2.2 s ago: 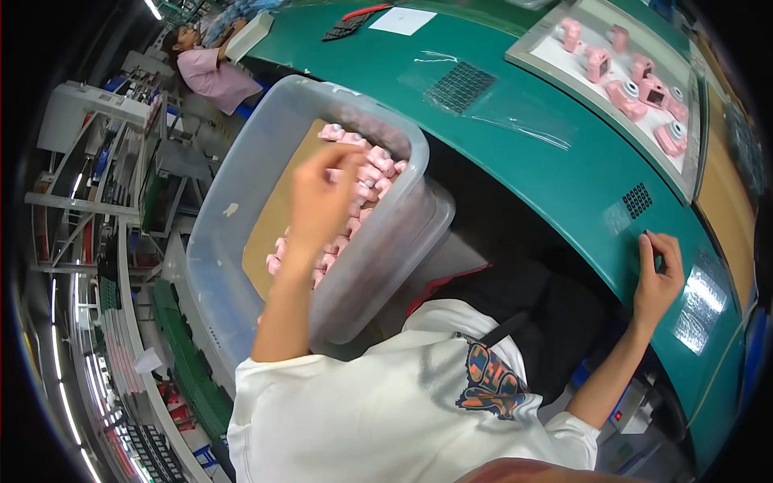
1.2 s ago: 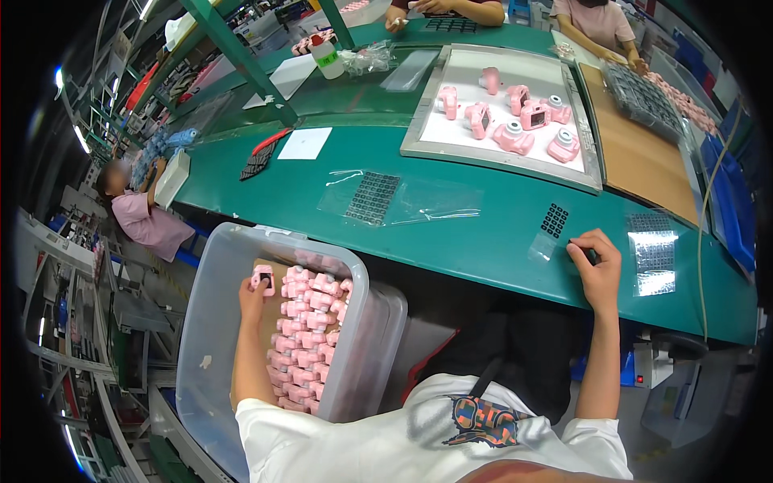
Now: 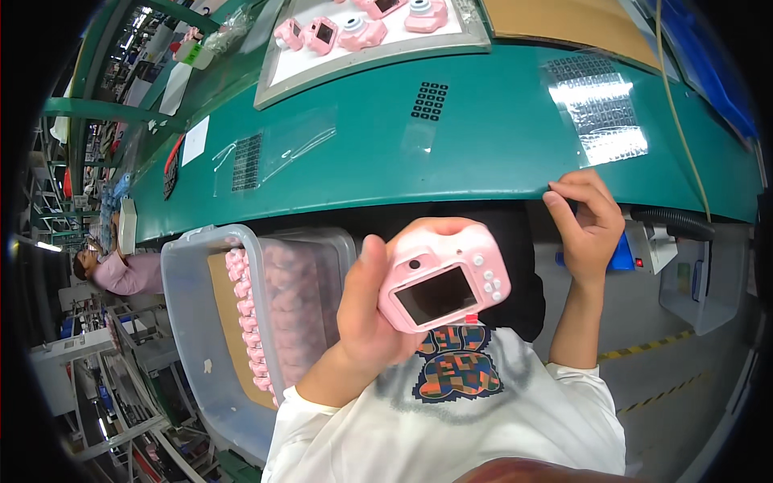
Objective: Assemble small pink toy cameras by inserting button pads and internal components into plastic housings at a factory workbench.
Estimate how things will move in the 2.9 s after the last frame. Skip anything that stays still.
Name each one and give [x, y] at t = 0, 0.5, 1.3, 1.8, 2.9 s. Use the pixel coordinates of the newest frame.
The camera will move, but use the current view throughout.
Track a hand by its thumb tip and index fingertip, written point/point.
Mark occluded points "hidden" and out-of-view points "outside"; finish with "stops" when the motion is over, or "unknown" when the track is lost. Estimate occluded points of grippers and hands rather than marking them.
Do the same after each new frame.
pink toy camera: [443, 279] [470, 297] [472, 284] [474, 277] [461, 275]
small black oval sticker: [550, 186] [553, 194] [561, 200] [486, 263] [469, 257]
left hand: [351, 235]/[463, 217] [390, 225]/[508, 249] [412, 225]/[508, 241] [420, 224]/[496, 237] [459, 287]/[488, 235]
right hand: [548, 200]/[547, 189] [552, 207]/[553, 197] [556, 211]/[560, 200] [507, 266]/[511, 259] [495, 258]/[497, 258]

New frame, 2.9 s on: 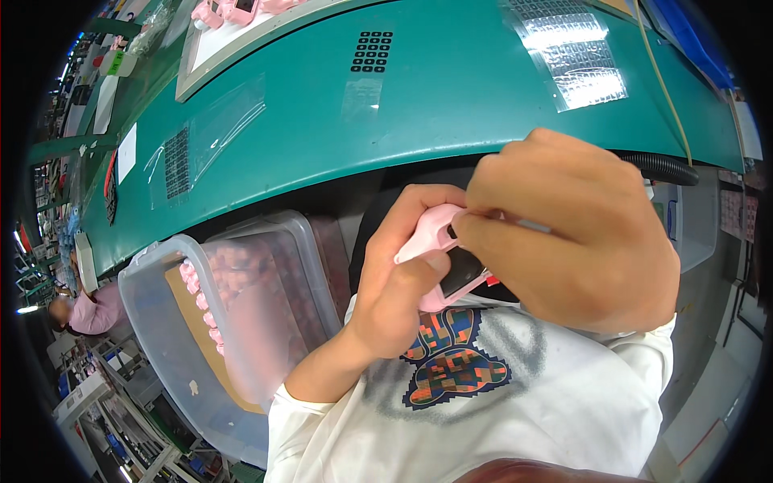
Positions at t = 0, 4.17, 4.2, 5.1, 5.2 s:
pink toy camera: [444, 256] [546, 215] [546, 218] [526, 248] [525, 247]
small black oval sticker: [452, 231] [606, 224] [603, 224] [554, 241] [553, 241]
left hand: [441, 269]/[465, 197] [557, 211]/[569, 194] [547, 220]/[563, 196] [532, 260]/[549, 216] [530, 259]/[547, 217]
right hand: [485, 227]/[489, 229] [609, 236]/[615, 228] [601, 235]/[607, 226] [570, 253]/[578, 264] [568, 251]/[577, 263]

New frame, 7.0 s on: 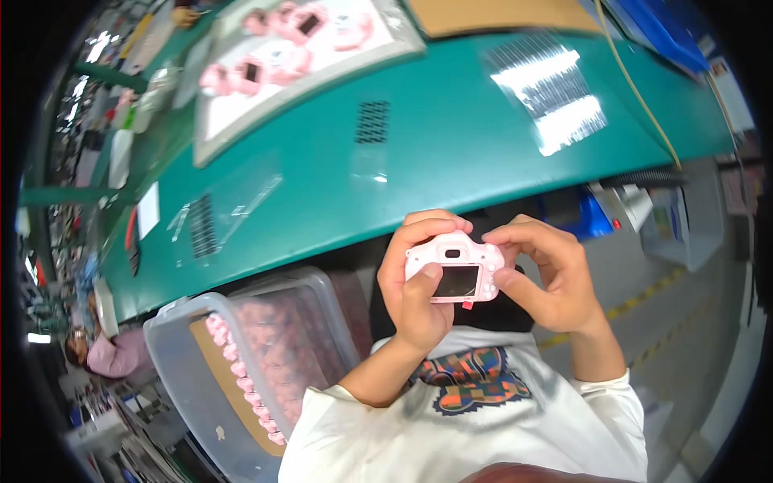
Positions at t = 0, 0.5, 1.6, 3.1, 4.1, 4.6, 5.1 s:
pink toy camera: [454, 269] [363, 31] hidden hidden hidden hidden hidden
clear sheet of black oval stickers: [372, 134] [372, 134] [377, 159] [377, 224] [387, 173] [387, 160] [387, 165]
small black oval sticker: [453, 254] [357, 18] hidden hidden hidden hidden hidden
small black oval sticker: hidden hidden hidden [396, 231] [400, 171] stops
left hand: [439, 274]/[448, 217] [307, 230]/[278, 194] [391, 227]/[377, 204] [393, 246]/[406, 237] [397, 187]/[410, 182] stops
right hand: [499, 277]/[489, 249] [392, 27]/[383, 17] [416, 196]/[399, 159] [410, 241]/[402, 233] [410, 179]/[405, 171] stops

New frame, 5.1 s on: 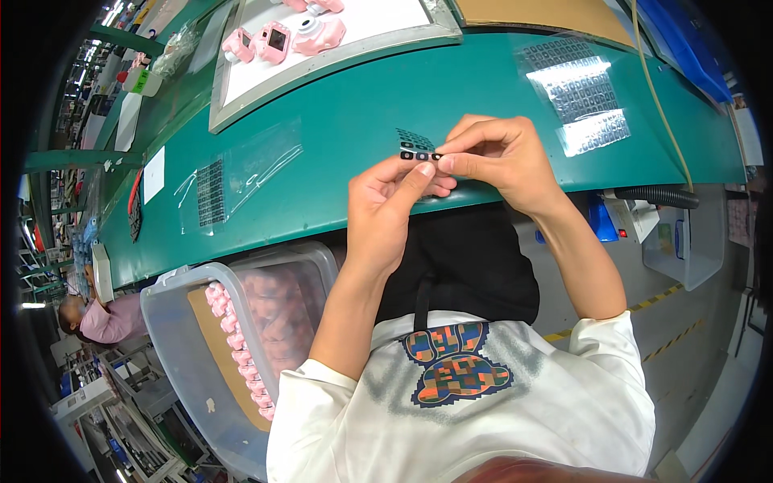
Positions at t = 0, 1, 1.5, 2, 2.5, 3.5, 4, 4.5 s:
pink toy camera: hidden hidden [220, 287] [179, 309] [434, 302] [479, 324] [483, 336] [486, 333]
clear sheet of black oval stickers: [418, 149] [403, 128] stops
small black oval sticker: [436, 157] [483, 113] [485, 113] [477, 115] [417, 275] [520, 287] [527, 318] [505, 316]
left hand: [426, 169]/[438, 164] [233, 291]/[216, 278] [226, 284]/[218, 298] [174, 319]/[177, 301] [395, 271]/[430, 268] [469, 342]/[487, 276] [465, 368]/[502, 289] [483, 359]/[508, 285]
right hand: [443, 163]/[440, 156] [489, 125]/[484, 115] [491, 123]/[485, 112] [485, 131]/[480, 121] [425, 298]/[427, 286] [516, 305]/[524, 292] [513, 326]/[526, 318] [512, 319]/[524, 321]

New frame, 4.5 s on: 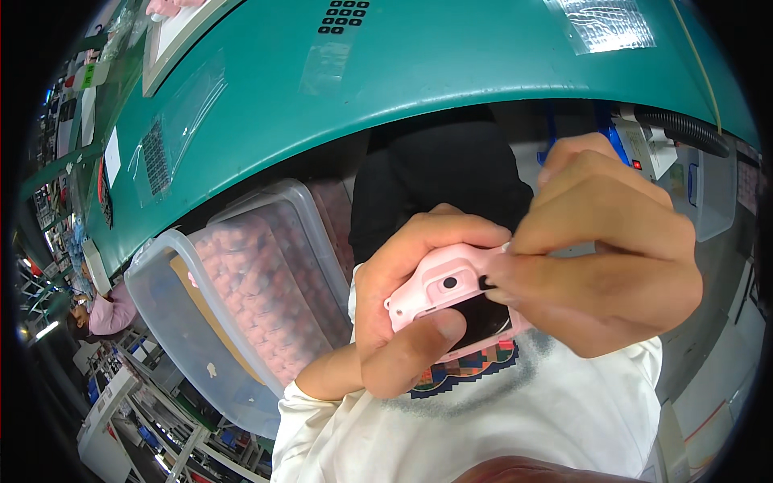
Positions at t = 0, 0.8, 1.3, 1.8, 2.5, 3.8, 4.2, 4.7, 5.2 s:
pink toy camera: [459, 303] [456, 275] [455, 286] [449, 279] [422, 271] hidden hidden hidden hidden
clear sheet of black oval stickers: [338, 30] [338, 30] [338, 30] [338, 30] [338, 30] [373, 58] [382, 106] [364, 117] [367, 90]
small black oval sticker: [486, 283] [455, 276] [439, 273] [425, 270] [405, 265] hidden hidden hidden hidden
small black oval sticker: hidden hidden hidden hidden hidden hidden hidden [379, 142] [377, 69]
left hand: [453, 344]/[495, 227] [454, 290]/[481, 220] [439, 289]/[476, 231] [421, 285]/[453, 227] [322, 265]/[380, 173] [387, 145]/[362, 102] [381, 168]/[382, 146] [373, 159]/[379, 138] [364, 93]/[376, 74]
right hand: [499, 286]/[516, 296] [490, 259]/[506, 271] [477, 274]/[447, 252] [463, 269]/[449, 225] [464, 251]/[449, 214] [400, 93]/[377, 69] [406, 143]/[398, 134] [396, 144]/[385, 134] [384, 88]/[376, 74]

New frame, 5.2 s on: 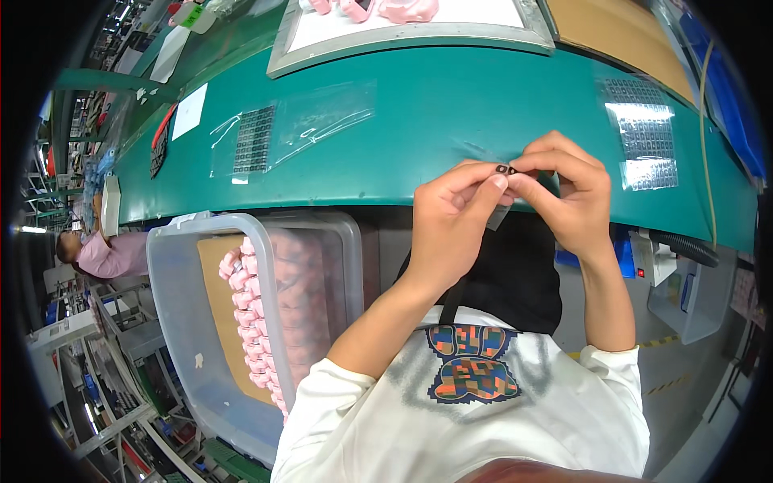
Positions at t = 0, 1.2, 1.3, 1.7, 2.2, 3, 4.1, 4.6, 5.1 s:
pink toy camera: hidden [223, 272] [228, 268] [233, 252] [239, 245] [208, 247] [502, 339] [507, 341] [498, 325]
clear sheet of black oval stickers: [495, 180] [488, 125] stops
small black oval sticker: [512, 170] [535, 138] [530, 138] [535, 136] hidden hidden [541, 320] [539, 327] [523, 309]
left hand: [498, 183]/[507, 172] [213, 285]/[204, 291] [230, 271]/[223, 288] [238, 244]/[235, 264] [241, 236]/[229, 254] [221, 246]/[218, 252] [467, 361]/[527, 289] [444, 369]/[535, 299] [498, 344]/[536, 281]
right hand: [511, 185]/[512, 175] [533, 149]/[532, 140] [538, 150]/[537, 142] [539, 145]/[539, 140] [539, 145]/[538, 140] [534, 148]/[534, 144] [545, 312]/[545, 317] [539, 314]/[542, 321] [549, 308]/[555, 313]

